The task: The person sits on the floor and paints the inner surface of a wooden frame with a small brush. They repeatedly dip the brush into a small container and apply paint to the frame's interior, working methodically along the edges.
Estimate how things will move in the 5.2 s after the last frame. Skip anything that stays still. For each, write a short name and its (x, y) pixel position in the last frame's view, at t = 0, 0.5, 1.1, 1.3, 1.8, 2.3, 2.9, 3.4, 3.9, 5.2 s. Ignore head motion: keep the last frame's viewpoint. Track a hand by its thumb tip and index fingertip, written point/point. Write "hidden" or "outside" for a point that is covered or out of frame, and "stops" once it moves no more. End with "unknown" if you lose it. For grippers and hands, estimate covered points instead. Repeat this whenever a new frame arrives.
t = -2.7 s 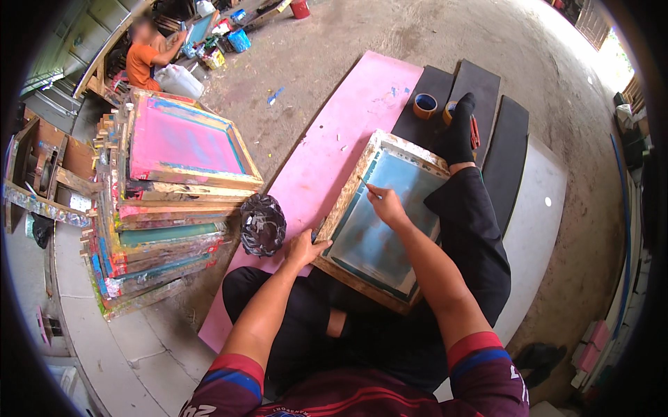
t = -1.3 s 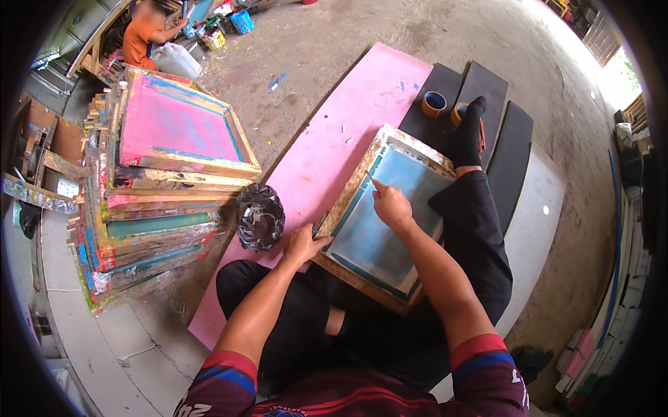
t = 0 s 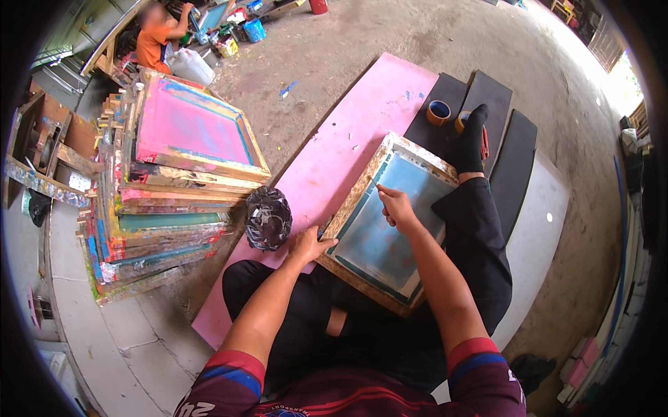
right hand: (379, 192)/(377, 190) (382, 203)/(379, 192) (378, 201)/(380, 189) (378, 192)/(379, 179) (384, 205)/(384, 192) (380, 204)/(380, 196) (379, 209)/(381, 199) (385, 204)/(386, 196) (391, 198)/(386, 189) (385, 207)/(380, 196)

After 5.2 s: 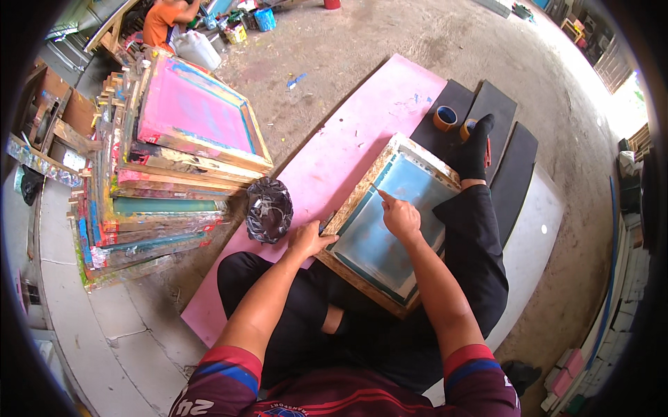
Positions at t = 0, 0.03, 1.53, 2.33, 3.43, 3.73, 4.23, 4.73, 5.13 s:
right hand: (385, 205)/(381, 193) (386, 205)/(381, 193) (381, 193)/(374, 190) (380, 208)/(376, 192) (377, 201)/(374, 188) (375, 196)/(374, 183) (377, 205)/(374, 192) (380, 209)/(376, 193) (378, 210)/(376, 196)

